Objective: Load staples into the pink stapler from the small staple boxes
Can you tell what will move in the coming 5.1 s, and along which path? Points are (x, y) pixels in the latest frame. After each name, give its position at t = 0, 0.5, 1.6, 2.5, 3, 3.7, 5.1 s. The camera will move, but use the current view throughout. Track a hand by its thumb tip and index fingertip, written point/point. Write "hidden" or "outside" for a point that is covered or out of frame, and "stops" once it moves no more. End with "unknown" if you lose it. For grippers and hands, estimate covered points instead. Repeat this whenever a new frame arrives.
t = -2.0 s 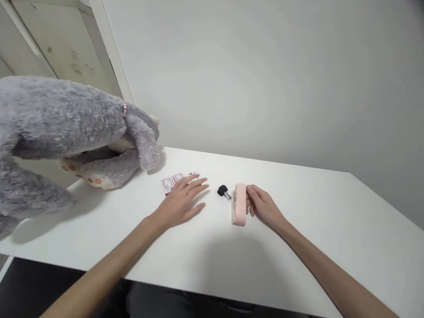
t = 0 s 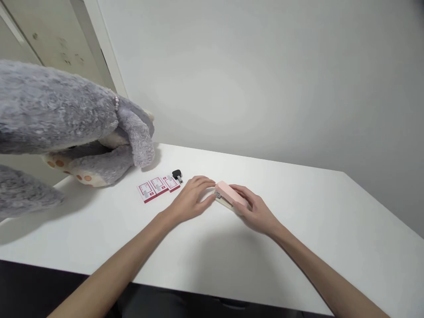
pink stapler: (229, 196) (227, 198) (228, 203) (229, 205) (228, 205) (228, 205) (231, 194)
left hand: (214, 195)/(218, 187) (220, 201)/(217, 202) (229, 216)/(221, 208) (214, 214)/(220, 216) (215, 218)/(219, 217) (214, 215)/(218, 215) (200, 175)/(189, 187)
right hand: (233, 202)/(228, 188) (230, 201)/(226, 195) (231, 201)/(225, 195) (232, 205)/(223, 196) (232, 204)/(222, 195) (232, 204)/(223, 197) (232, 195)/(232, 190)

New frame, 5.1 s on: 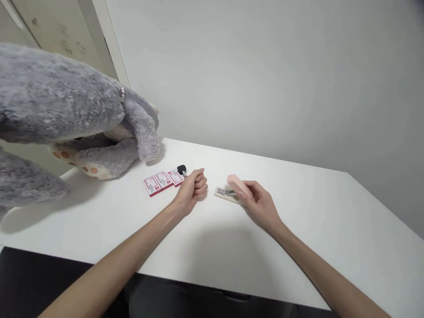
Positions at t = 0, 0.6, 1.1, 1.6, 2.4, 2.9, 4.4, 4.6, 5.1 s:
pink stapler: (235, 190) (213, 173) (196, 166) stops
red and white staple box: (152, 185) (152, 185) (152, 185) (152, 185) (149, 189) (199, 195) (210, 180) (210, 180) (214, 183)
left hand: (207, 169)/(194, 182) (218, 183)/(201, 191) (206, 168)/(209, 184) (208, 170)/(227, 181) (155, 200)/(146, 181) (205, 210)/(198, 182) (213, 185)/(198, 179) (211, 183)/(197, 178) (213, 188)/(200, 181)
right hand: (238, 191)/(238, 186) (208, 175)/(214, 173) (220, 184)/(220, 179) (213, 196)/(211, 189) (216, 195)/(215, 194) (214, 205)/(207, 205) (225, 185)/(224, 181) (231, 179)/(227, 176) (230, 182)/(222, 180)

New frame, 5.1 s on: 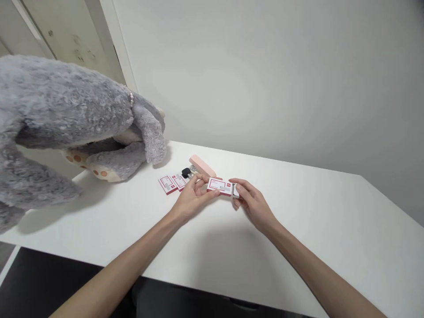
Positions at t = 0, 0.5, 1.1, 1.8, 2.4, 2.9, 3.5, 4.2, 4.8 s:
pink stapler: (202, 167) (202, 167) (202, 167) (202, 167) (202, 167) (202, 167) (207, 170) (226, 185) (228, 191)
red and white staple box: (221, 186) (218, 198) (166, 197) (156, 194) stops
left hand: (221, 192)/(207, 184) (228, 211)/(224, 183) (179, 206)/(170, 180) (171, 202)/(158, 175) (208, 184)/(208, 170) (201, 175)/(196, 159) (206, 175)/(204, 159) (211, 183)/(215, 178) (224, 194)/(222, 193)
right hand: (237, 185)/(229, 183) (222, 204)/(219, 190) (227, 201)/(220, 191) (227, 200)/(220, 192) (226, 195)/(221, 191) (226, 195)/(221, 195) (226, 195)/(221, 196) (232, 189)/(232, 182) (227, 193)/(229, 187)

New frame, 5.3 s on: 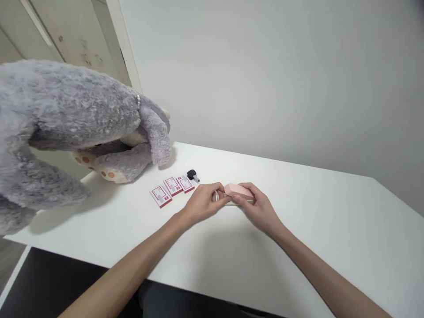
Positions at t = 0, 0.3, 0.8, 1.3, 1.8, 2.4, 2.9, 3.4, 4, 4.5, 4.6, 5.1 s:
pink stapler: (237, 193) (237, 194) (237, 195) (239, 196) (250, 193) (246, 195) (239, 194) (248, 196) stops
red and white staple box: (185, 184) (185, 184) (185, 184) (185, 184) (185, 184) (185, 184) (185, 184) (185, 184) (185, 182) (179, 175) (184, 183) (187, 188)
left hand: (233, 197)/(222, 202) (235, 199)/(223, 202) (235, 200)/(224, 203) (235, 206)/(230, 204) (236, 209)/(232, 199) (231, 197)/(226, 191) (219, 188)/(219, 177) (192, 190)/(180, 171) (191, 187)/(176, 171) (184, 182)/(172, 168) (189, 187)/(176, 171) (191, 193)/(174, 173)
right hand: (235, 195)/(236, 190) (235, 195)/(235, 191) (235, 195)/(235, 191) (239, 192)/(236, 188) (266, 173)/(255, 173) (269, 173)/(270, 174) (253, 193)/(251, 193) (230, 219)/(238, 228) (227, 220)/(234, 229) stops

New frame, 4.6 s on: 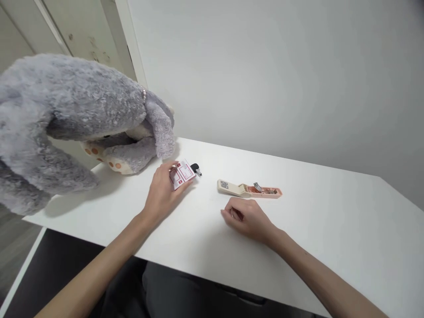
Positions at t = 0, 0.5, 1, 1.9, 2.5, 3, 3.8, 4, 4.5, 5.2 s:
red and white staple box: hidden hidden hidden hidden (196, 213) (197, 208) (199, 187) (200, 187) (202, 190) (209, 197)
left hand: (190, 179)/(179, 163) (193, 184)/(177, 165) (185, 176)/(170, 165) (201, 205)/(204, 195) (207, 221)/(208, 200) (204, 213)/(204, 197) (200, 193)/(196, 180) (198, 190)/(195, 181) (202, 185)/(194, 187) (210, 202)/(195, 202)
right hand: (226, 211)/(231, 220) (225, 211)/(231, 219) (225, 211)/(232, 219) (224, 212)/(230, 219) (224, 211)/(230, 218) (224, 211)/(230, 219) (224, 212)/(230, 220) (224, 212)/(230, 220) (222, 212)/(225, 212) (223, 210)/(225, 198)

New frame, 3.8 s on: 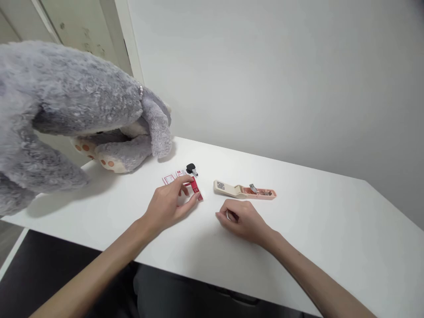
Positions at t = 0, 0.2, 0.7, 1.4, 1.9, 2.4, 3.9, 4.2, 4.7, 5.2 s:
red and white staple box: (195, 188) (196, 189) (198, 191) (206, 198) (206, 197) (210, 194) (166, 196) (158, 189) stops
left hand: (196, 195)/(193, 181) (195, 192)/(192, 182) (199, 187)/(190, 188) (206, 204)/(191, 203) (205, 201)/(190, 201) (205, 198)/(195, 199) (160, 196)/(160, 190) (153, 187)/(145, 175) (182, 188)/(182, 180) (222, 184)/(226, 180)
right hand: (220, 214)/(226, 221) (220, 214)/(226, 221) (218, 214)/(222, 214) (219, 211)/(221, 200) (221, 208)/(220, 198) (227, 197)/(226, 208) (220, 206)/(226, 223) (220, 208)/(225, 223) (216, 219)/(207, 211) (214, 214)/(208, 215)

